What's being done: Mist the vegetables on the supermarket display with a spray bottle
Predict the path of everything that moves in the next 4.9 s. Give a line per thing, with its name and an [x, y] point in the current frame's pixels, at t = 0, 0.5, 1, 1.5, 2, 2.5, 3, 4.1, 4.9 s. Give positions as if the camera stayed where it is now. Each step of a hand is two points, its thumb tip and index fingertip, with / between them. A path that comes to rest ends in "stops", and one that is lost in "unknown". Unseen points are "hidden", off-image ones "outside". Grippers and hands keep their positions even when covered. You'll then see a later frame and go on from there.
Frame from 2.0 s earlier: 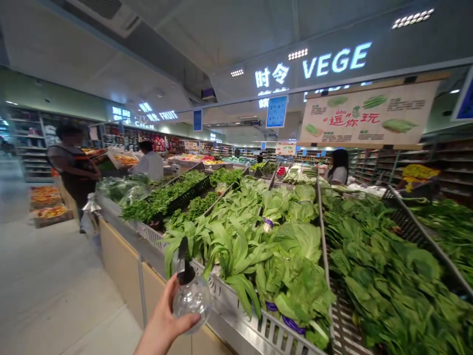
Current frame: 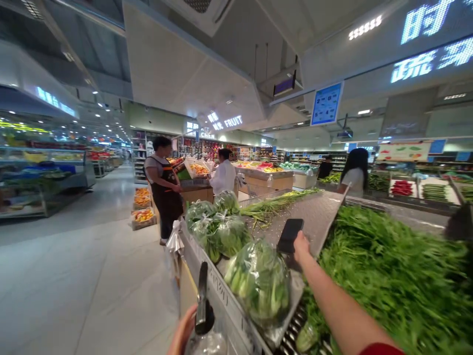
clear spray bottle with black nozzle: hidden hidden [247, 265] outside hidden hidden hidden hidden hidden

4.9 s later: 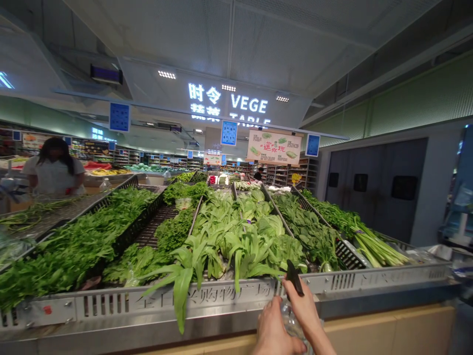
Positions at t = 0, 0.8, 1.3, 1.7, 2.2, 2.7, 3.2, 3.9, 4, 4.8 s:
clear spray bottle with black nozzle: [293, 308] [305, 321] [300, 303] [287, 286] [281, 277] [265, 269] [227, 250] [212, 249] [210, 251] [203, 258]
left hand: outside/[281, 302] outside/[294, 318] [312, 352]/[291, 294] [296, 324]/[279, 278] [287, 309]/[271, 267] [272, 301]/[256, 262] unknown
right hand: [286, 278]/[284, 280] [299, 292]/[297, 291] [296, 277]/[296, 274] [283, 261]/[283, 260] [277, 251]/[277, 250] [261, 246]/[261, 245] [225, 231]/[226, 229] [210, 228]/[215, 227] [206, 231]/[213, 228] [202, 235]/[207, 236]

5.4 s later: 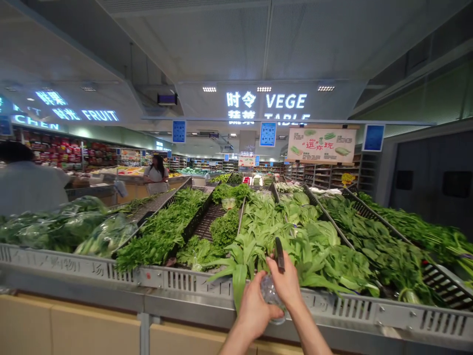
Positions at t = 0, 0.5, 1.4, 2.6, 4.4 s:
clear spray bottle with black nozzle: [273, 284] [268, 301] [259, 309] [354, 348] [304, 341]
left hand: [280, 317]/[266, 272] [277, 341]/[264, 288] [262, 344]/[260, 298] [316, 338]/[326, 315] outside/[300, 334]
right hand: [270, 257]/[271, 252] [266, 267]/[265, 266] [257, 277]/[258, 277] [345, 299]/[341, 290] unknown

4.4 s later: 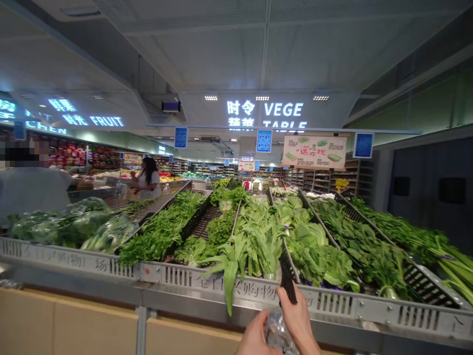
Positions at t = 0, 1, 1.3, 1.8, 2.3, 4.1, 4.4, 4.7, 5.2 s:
clear spray bottle with black nozzle: [281, 320] [238, 307] [241, 303] [244, 309] [240, 310] [255, 284] [259, 283] [262, 282] [256, 277]
left hand: outside/[279, 315] [243, 341]/[240, 306] [246, 332]/[241, 301] [250, 348]/[244, 312] [247, 346]/[241, 311] [260, 316]/[251, 275] [266, 314]/[254, 272] [268, 312]/[256, 271] [263, 307]/[254, 269]

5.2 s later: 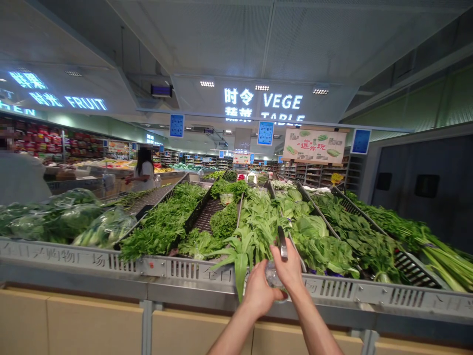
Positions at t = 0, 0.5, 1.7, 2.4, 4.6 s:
clear spray bottle with black nozzle: [276, 270] [271, 270] [255, 302] outside [292, 315]
right hand: [274, 245]/[275, 241] [270, 242]/[270, 243] [255, 271]/[257, 265] [282, 304]/[282, 300] [288, 276]/[289, 271]

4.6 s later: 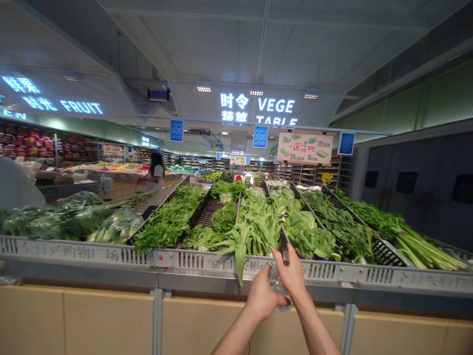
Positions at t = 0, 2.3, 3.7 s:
clear spray bottle with black nozzle: [279, 277] [264, 269] [267, 271]
left hand: [290, 307]/[278, 269] [272, 291]/[260, 260] [276, 295]/[266, 263]
right hand: [276, 249]/[278, 248] [261, 242]/[261, 239] [265, 244]/[265, 243]

